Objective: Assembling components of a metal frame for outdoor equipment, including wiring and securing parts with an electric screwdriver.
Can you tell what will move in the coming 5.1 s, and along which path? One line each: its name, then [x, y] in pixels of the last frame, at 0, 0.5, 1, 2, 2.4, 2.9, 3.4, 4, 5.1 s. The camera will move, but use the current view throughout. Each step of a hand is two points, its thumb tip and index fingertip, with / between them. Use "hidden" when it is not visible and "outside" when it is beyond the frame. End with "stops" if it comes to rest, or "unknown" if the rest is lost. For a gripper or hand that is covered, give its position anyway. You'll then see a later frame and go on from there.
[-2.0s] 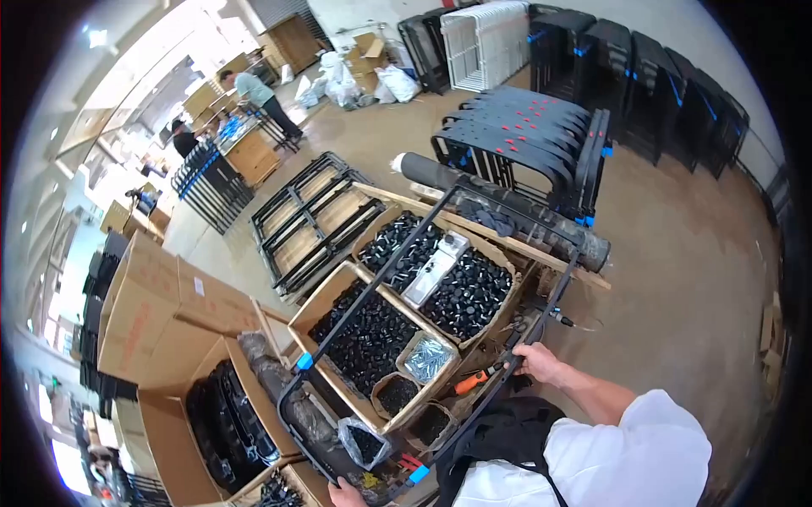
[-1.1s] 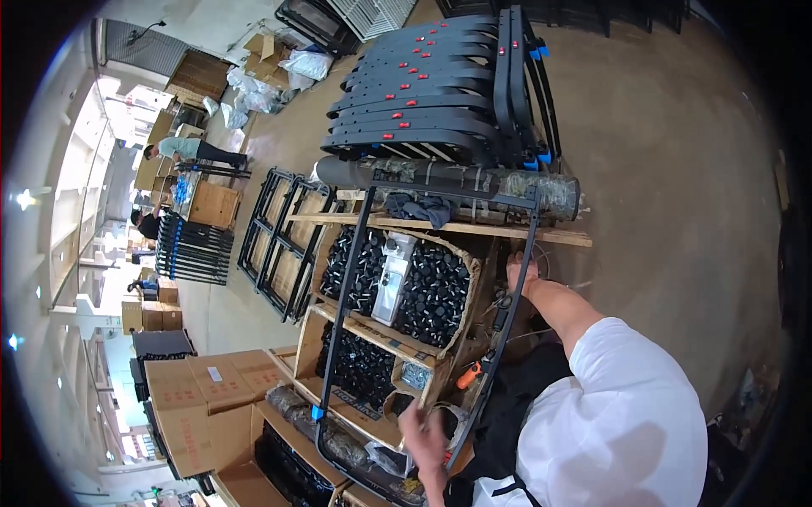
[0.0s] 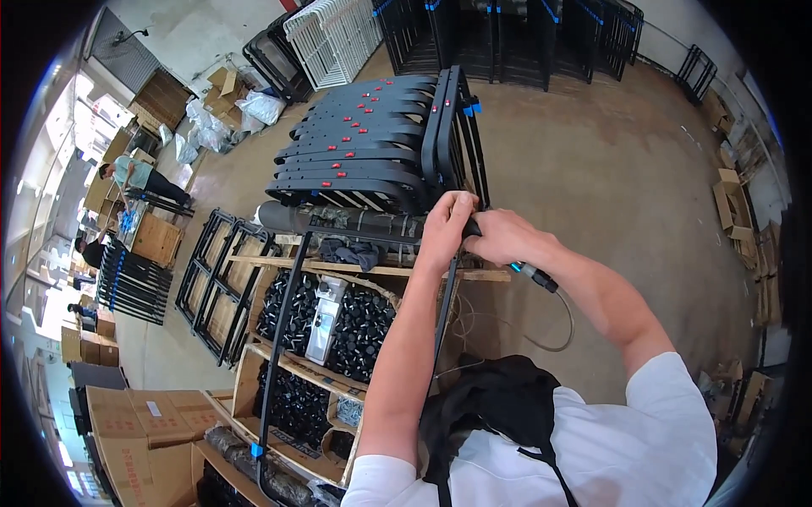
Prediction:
black pneumatic drill with air hose: [475, 229] [461, 229] [464, 236] [449, 222] [310, 209] [276, 212] [280, 214] [287, 218] [237, 319]
left hand: [463, 193]/[476, 199] [458, 202]/[461, 210] [463, 211]/[464, 220] [434, 190]/[448, 207] [291, 186]/[306, 196] [259, 198]/[272, 201] [264, 199]/[277, 203] [268, 201]/[283, 205] [218, 308]/[230, 310]
right hand: [475, 244]/[493, 252] [468, 246]/[484, 253] [468, 251]/[478, 245] [453, 246]/[469, 252] [315, 223]/[331, 217] [282, 219]/[292, 216] [288, 221]/[299, 220] [295, 225]/[302, 224] [243, 335]/[253, 326]

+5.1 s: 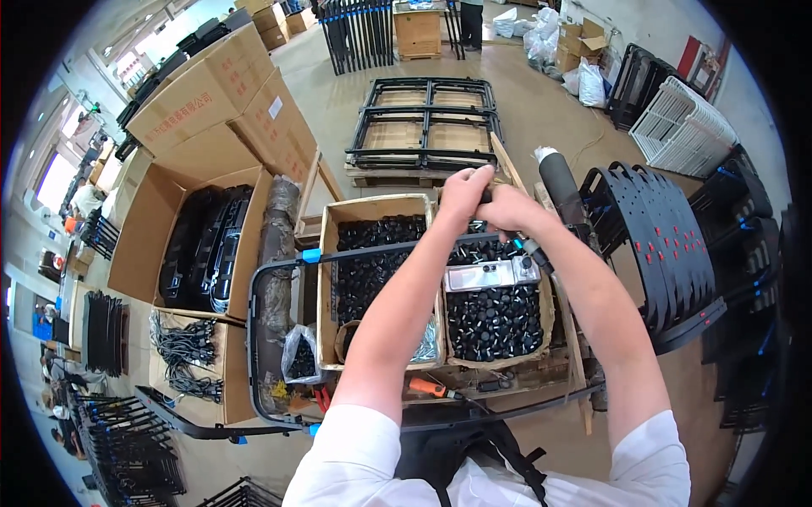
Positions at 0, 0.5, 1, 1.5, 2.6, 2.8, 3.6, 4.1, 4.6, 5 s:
black pneumatic drill with air hose: [486, 196] [446, 212] [444, 212] [443, 213] [452, 221] [467, 285] [474, 436] stops
left hand: [489, 168]/[490, 182] [447, 182]/[452, 197] [447, 184]/[452, 198] [443, 188]/[449, 201] [457, 198]/[461, 209] [478, 256]/[479, 267] [484, 421]/[483, 421] [482, 430]/[481, 429] stops
right hand: [477, 213]/[484, 217] [443, 230]/[453, 237] [442, 228]/[451, 234] [443, 232]/[455, 240] [457, 244]/[466, 242] [466, 312]/[478, 315] [474, 456]/[489, 438] [471, 463]/[484, 445] stops

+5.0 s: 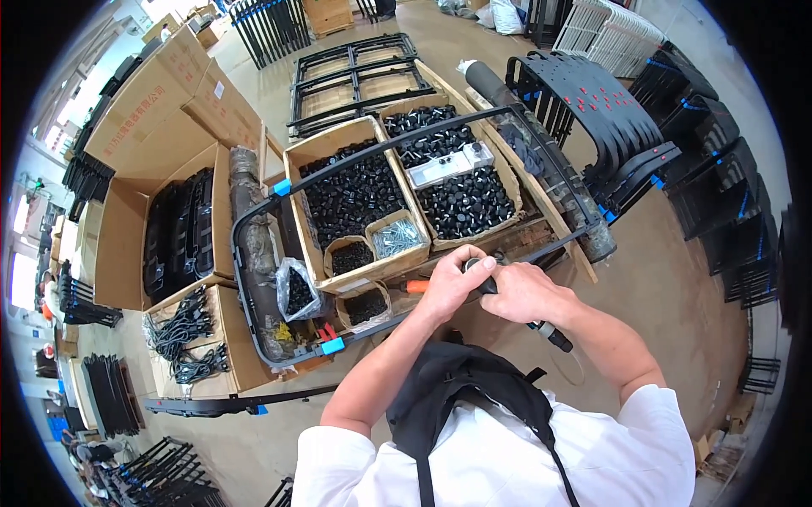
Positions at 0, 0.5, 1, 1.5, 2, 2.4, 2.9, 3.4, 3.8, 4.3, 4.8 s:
black pneumatic drill with air hose: [486, 281] [486, 284] [490, 288] [487, 287] [486, 284] [473, 263] [369, 260] [308, 245] [308, 245] [309, 238] [306, 235]
left hand: [491, 260]/[488, 264] [491, 265]/[488, 268] [500, 280]/[491, 281] [496, 277]/[487, 278] [497, 275]/[489, 274] [490, 260]/[474, 256] [347, 246]/[372, 258] [302, 233]/[314, 248] [303, 232]/[312, 247] [304, 226]/[307, 243] [303, 222]/[300, 238]
right hand: [490, 300]/[502, 289] [491, 304]/[502, 292] [495, 309]/[499, 287] [493, 311]/[503, 304] [494, 308]/[504, 302] [483, 299]/[479, 273] [380, 281]/[376, 242] [324, 265]/[311, 235] [322, 263]/[313, 233] [323, 260]/[315, 224] [319, 256]/[312, 221]

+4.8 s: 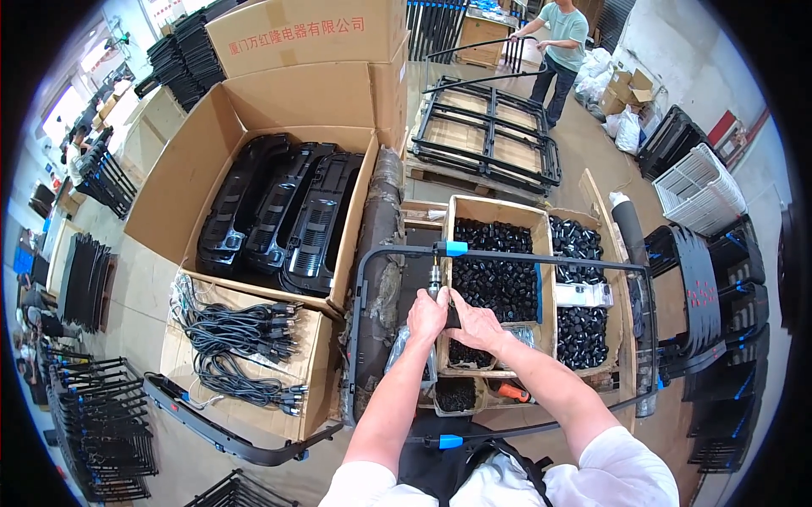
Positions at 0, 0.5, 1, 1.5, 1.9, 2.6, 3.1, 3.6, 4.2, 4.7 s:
left hand: [445, 288]/[426, 297] [445, 290]/[425, 300] [443, 295]/[424, 303] [457, 305]/[435, 311] [460, 304]/[438, 308] [461, 299]/[439, 301] [462, 295]/[438, 295] stops
right hand: [446, 333]/[454, 292] [450, 333]/[450, 309] [445, 339]/[450, 314] [460, 346]/[465, 314] [463, 344]/[468, 310] [465, 338]/[469, 303] [462, 333]/[468, 299] [463, 330]/[469, 293] [463, 328]/[463, 301] [464, 335]/[463, 307]

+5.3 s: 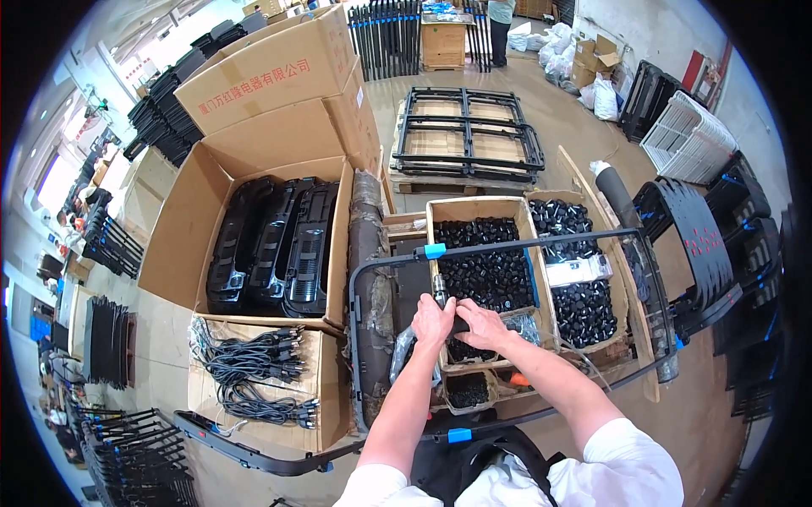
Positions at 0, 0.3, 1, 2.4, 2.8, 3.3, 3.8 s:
black pneumatic drill with air hose: [445, 305] [445, 323] [456, 468] [442, 455] [440, 456] [438, 460] [450, 459]
left hand: [453, 300]/[430, 304] [454, 316]/[430, 320] [466, 463]/[456, 466] [452, 452]/[437, 452] [449, 451]/[436, 451] [449, 458]/[437, 458] [460, 459]/[449, 461]
right hand: [458, 338]/[456, 312] [462, 355]/[459, 328] [478, 492]/[475, 469] [458, 484]/[461, 456] [457, 486]/[459, 471] [456, 491]/[457, 475] [467, 490]/[468, 465]

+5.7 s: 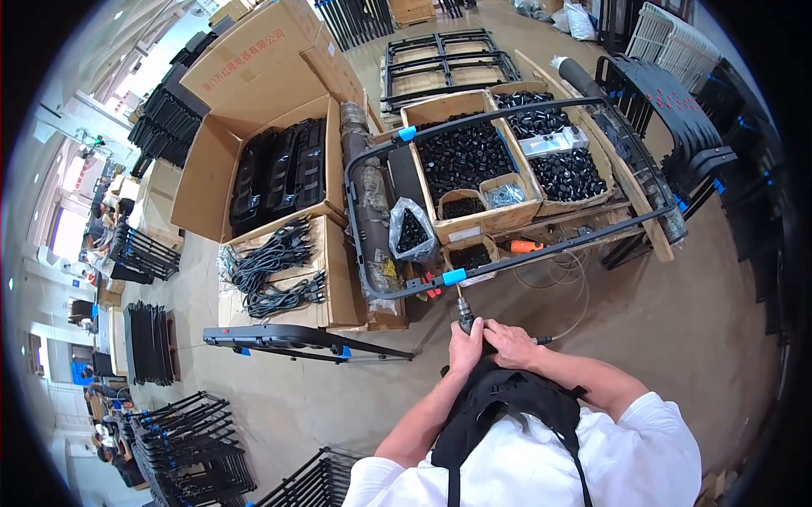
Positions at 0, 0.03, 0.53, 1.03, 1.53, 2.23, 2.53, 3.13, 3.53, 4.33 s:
black pneumatic drill with air hose: [468, 324] [468, 324] [485, 348] [602, 279] [610, 233] hidden hidden hidden hidden hidden
black threaded foot knob: hidden hidden hidden hidden hidden hidden [553, 186] [587, 97] [591, 102] [590, 105]
black threaded foot knob: hidden hidden hidden hidden hidden hidden [567, 186] [631, 195] [645, 204] [671, 220]
left hand: [477, 320]/[465, 327] [478, 320]/[466, 328] [489, 345]/[480, 350] [520, 318]/[517, 319] [557, 190]/[555, 186] [554, 199]/[551, 192] [556, 185]/[556, 185] [589, 95]/[584, 94] [589, 100]/[589, 96] [586, 99]/[593, 100]
right hand: [492, 356]/[484, 333] [492, 357]/[484, 333] [506, 374]/[499, 351] [595, 294]/[607, 285] [604, 242]/[615, 233] [583, 196]/[584, 192] [567, 199]/[568, 191] [630, 197]/[627, 193] [645, 209]/[644, 204] [671, 226]/[673, 218]

